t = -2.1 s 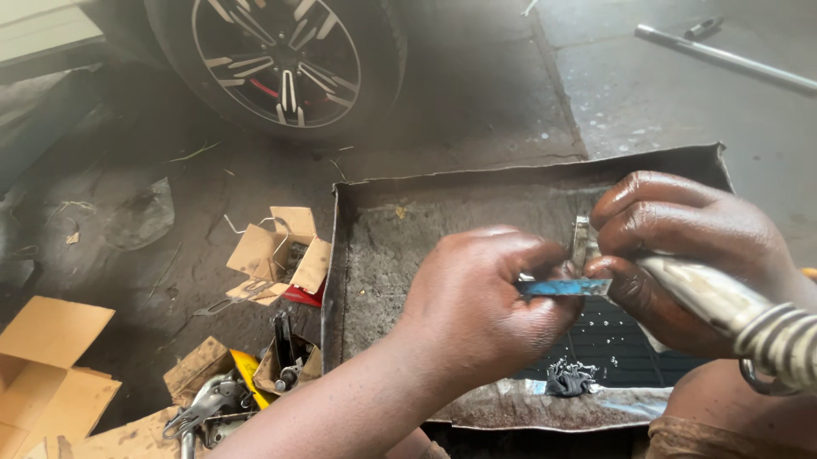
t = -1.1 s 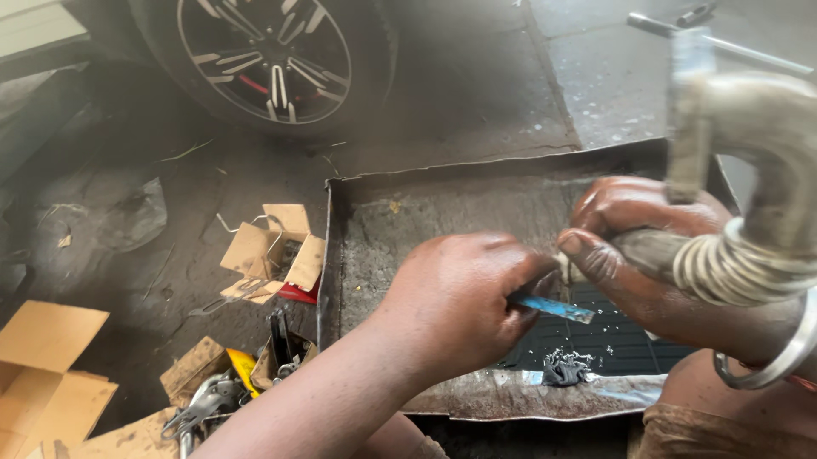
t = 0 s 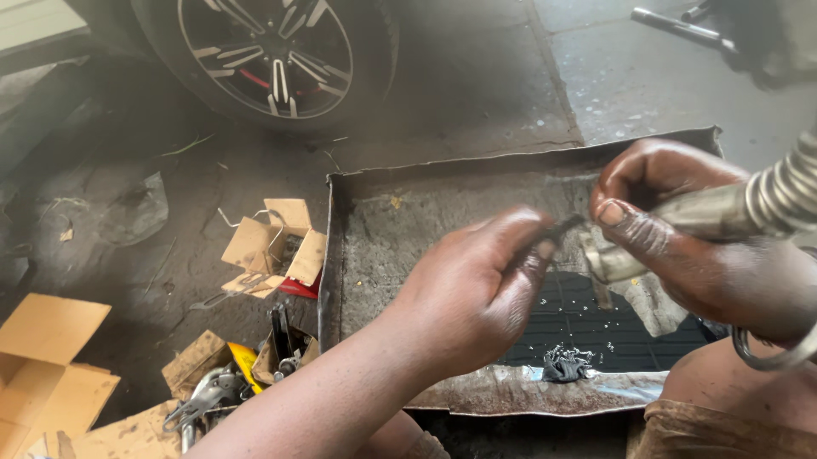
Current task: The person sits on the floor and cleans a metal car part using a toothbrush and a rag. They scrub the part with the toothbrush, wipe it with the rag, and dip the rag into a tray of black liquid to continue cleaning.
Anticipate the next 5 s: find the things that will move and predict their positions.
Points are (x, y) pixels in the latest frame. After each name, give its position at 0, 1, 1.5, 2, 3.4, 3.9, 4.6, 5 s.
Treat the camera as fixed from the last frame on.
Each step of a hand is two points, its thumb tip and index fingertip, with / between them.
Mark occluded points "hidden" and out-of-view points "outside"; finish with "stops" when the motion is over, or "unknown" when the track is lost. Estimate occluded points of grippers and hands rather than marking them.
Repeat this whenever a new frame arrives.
curved metal pipe with ribbed bellows and flanges: (753, 207) (780, 200) (780, 201) (770, 182) (771, 94) (625, 157) (643, 137) (637, 140)
blue hacksaw blade piece: (557, 231) (629, 287) (603, 310) hidden (688, 288) (681, 272) (659, 278) hidden
left hand: (545, 266)/(553, 235) (627, 318)/(601, 302) (644, 334)/(611, 318) (634, 325)/(629, 271) (673, 338)/(676, 277) (653, 330)/(670, 286) (651, 334)/(672, 287) (681, 347)/(710, 302)
right hand: (605, 219)/(605, 217) (648, 232)/(658, 191) (656, 236)/(669, 199) (644, 227)/(660, 188) (681, 181)/(652, 146) (654, 244)/(607, 199) (645, 209)/(601, 168) (644, 200)/(598, 174)

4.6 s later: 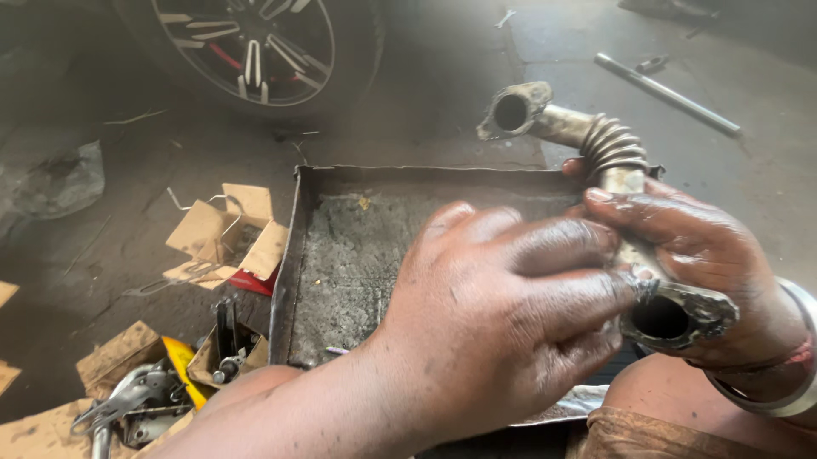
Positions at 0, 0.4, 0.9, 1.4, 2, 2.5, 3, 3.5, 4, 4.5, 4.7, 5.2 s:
curved metal pipe with ribbed bellows and flanges: (619, 159) (613, 162) (627, 160) (625, 155) (635, 152) (653, 148) (691, 133) (729, 147) (629, 168) (605, 165) (580, 216) (583, 317)
blue hacksaw blade piece: (638, 288) hidden hidden hidden hidden (629, 292) (590, 281) (592, 333) (607, 327) (565, 270) (517, 229) (549, 280)
left hand: (627, 342)/(651, 297) (656, 355)/(687, 313) (656, 366)/(657, 340) (620, 342)/(637, 315) (653, 371)/(672, 338) (621, 325)/(632, 275) (626, 314)/(627, 243) (654, 372)/(654, 323) (669, 369)/(641, 333) (599, 287)/(574, 218) (565, 241)/(564, 194) (560, 313)/(596, 275)
right hand: (617, 226)/(577, 185) (615, 218)/(574, 190) (616, 250)/(587, 193) (609, 245)/(583, 178) (593, 280)/(588, 197) (632, 199)/(604, 164) (661, 181)/(642, 138) (637, 238)/(642, 180) (633, 213)/(585, 193) (614, 175)/(581, 190) (583, 253)/(601, 152) (566, 357)/(522, 310)

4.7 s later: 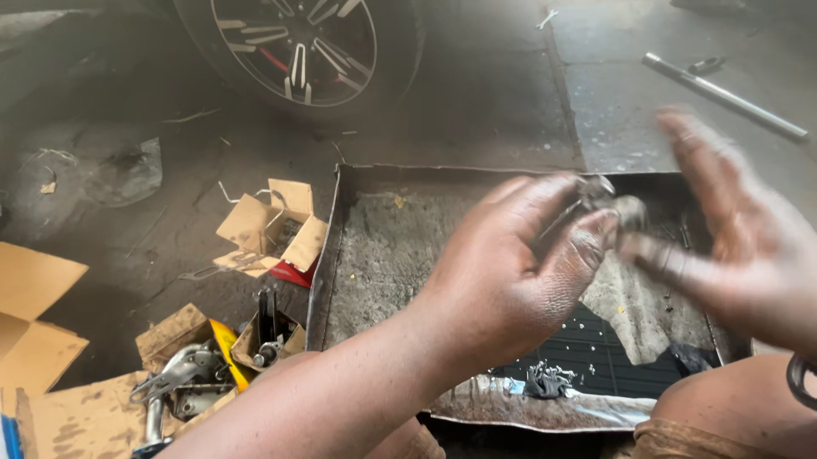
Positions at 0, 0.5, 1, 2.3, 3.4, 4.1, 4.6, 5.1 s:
curved metal pipe with ribbed bellows and flanges: (622, 217) (621, 319) (603, 317) (594, 315) (748, 258) (583, 285) (584, 308) (564, 311)
blue hacksaw blade piece: (557, 227) (587, 279) (547, 273) (561, 284) (539, 302) (531, 352) (549, 384) (510, 358)
left hand: (606, 241)/(606, 195) (597, 311)/(636, 276) (586, 307)/(612, 291) (567, 328)/(615, 292) (540, 357)/(582, 315) (567, 353)/(564, 274) (566, 372)/(545, 330) (561, 366)/(558, 324)
right hand: (623, 256)/(646, 154) (600, 359)/(556, 310) (570, 359)/(596, 349) (582, 345)/(576, 219) (557, 310)/(565, 213) (586, 316)/(598, 195) (572, 338)/(543, 294) (586, 338)/(546, 262)

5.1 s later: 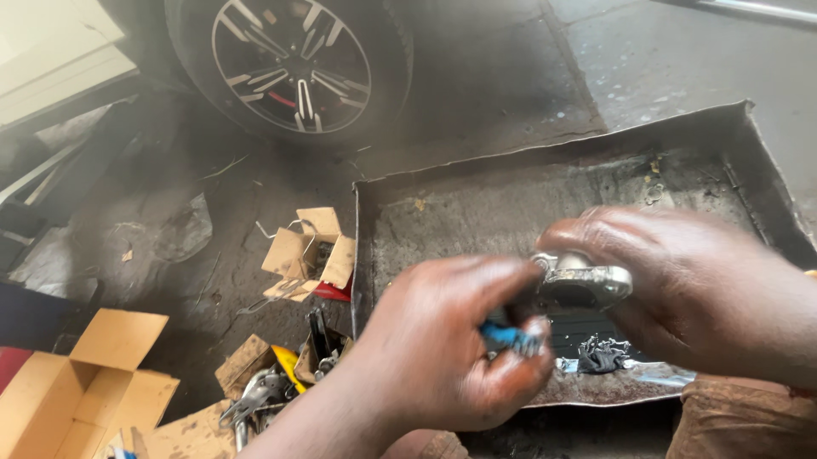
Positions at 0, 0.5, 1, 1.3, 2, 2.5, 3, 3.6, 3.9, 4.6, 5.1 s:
curved metal pipe with ribbed bellows and flanges: (581, 283) (586, 290) (729, 155) (729, 161) (728, 167) (708, 147) (683, 169) (693, 166) (689, 165) (705, 152) (608, 304)
blue hacksaw blade piece: (511, 338) (537, 331) (542, 345) (529, 344) (526, 341) (525, 324) (524, 342) (528, 338) (515, 332) (530, 332) (503, 302)
left hand: (558, 338)/(554, 298) (589, 348)/(583, 287) (596, 376)/(584, 306) (578, 382)/(579, 316) (578, 392)/(573, 333) (572, 380)/(569, 319) (561, 385)/(558, 329) (577, 379)/(566, 316) (549, 349)/(561, 324) (586, 362)/(586, 323) (531, 323)/(562, 289)
right hand: (610, 306)/(553, 239) (625, 314)/(551, 234) (602, 322)/(565, 273) (588, 325)/(556, 283) (578, 323)/(544, 286) (571, 314)/(544, 284) (572, 337)/(539, 289) (573, 332)/(542, 285) (579, 310)/(543, 273) (592, 332)/(566, 278) (593, 308)/(569, 259)

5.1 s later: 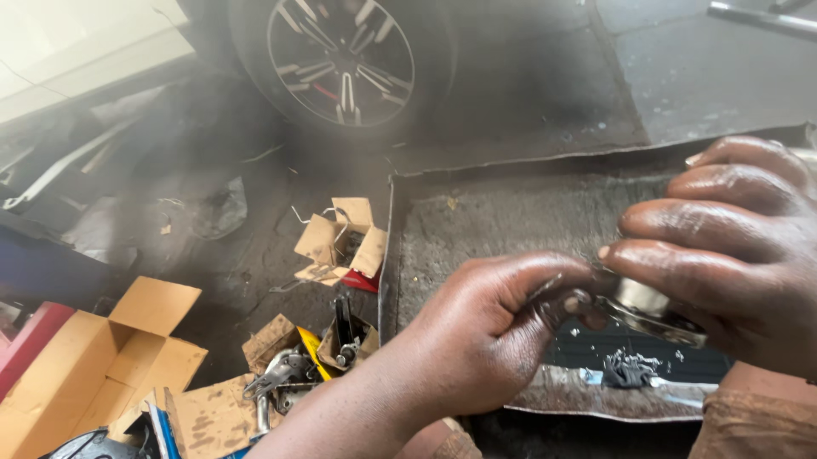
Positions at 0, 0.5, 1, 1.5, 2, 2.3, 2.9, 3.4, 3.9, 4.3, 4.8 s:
curved metal pipe with ribbed bellows and flanges: (648, 306) (672, 296) (688, 293) (671, 291) (646, 319) (621, 285) (709, 228) hidden hidden hidden hidden
blue hacksaw blade piece: (543, 293) (586, 284) (601, 265) (587, 268) (548, 245) (577, 197) (645, 201) (720, 205) (802, 241) (772, 234) (734, 226)
left hand: (569, 316)/(604, 285) (645, 336)/(639, 313) (658, 339)/(650, 317) (642, 335)/(641, 310) (611, 257)/(616, 265) (596, 222)/(575, 173) (592, 234)/(633, 191) (679, 253)/(701, 233) (754, 275)/(780, 286) (696, 257)/(712, 232) (698, 269)/(715, 261)
right hand: (632, 310)/(612, 258) (641, 325)/(625, 254) (655, 322)/(637, 257) (645, 316)/(624, 257) (653, 322)/(624, 264) (634, 271)/(620, 238) (662, 263)/(669, 230) unknown

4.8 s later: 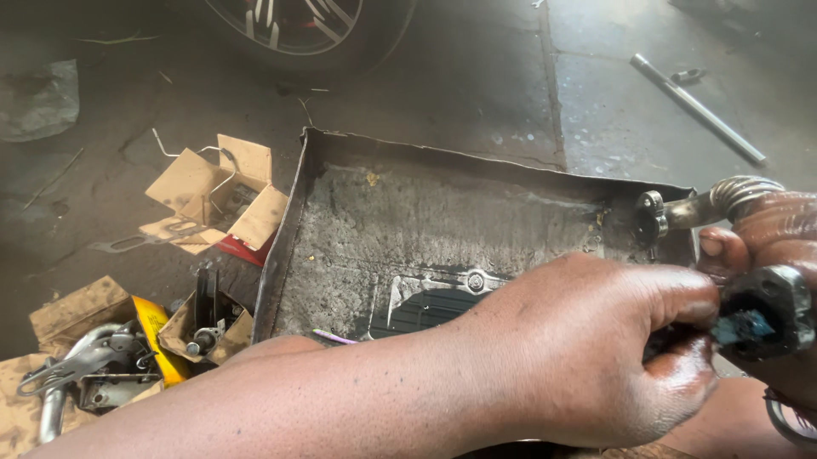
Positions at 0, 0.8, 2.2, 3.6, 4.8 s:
curved metal pipe with ribbed bellows and flanges: hidden hidden (764, 196) (623, 346) (602, 311)
blue hacksaw blade piece: (738, 328) (781, 298) (729, 298) hidden (586, 339)
left hand: (693, 371)/(699, 357) (701, 356)/(742, 293) (684, 348)/(728, 290) (567, 316)/(583, 289) (584, 335)/(604, 294)

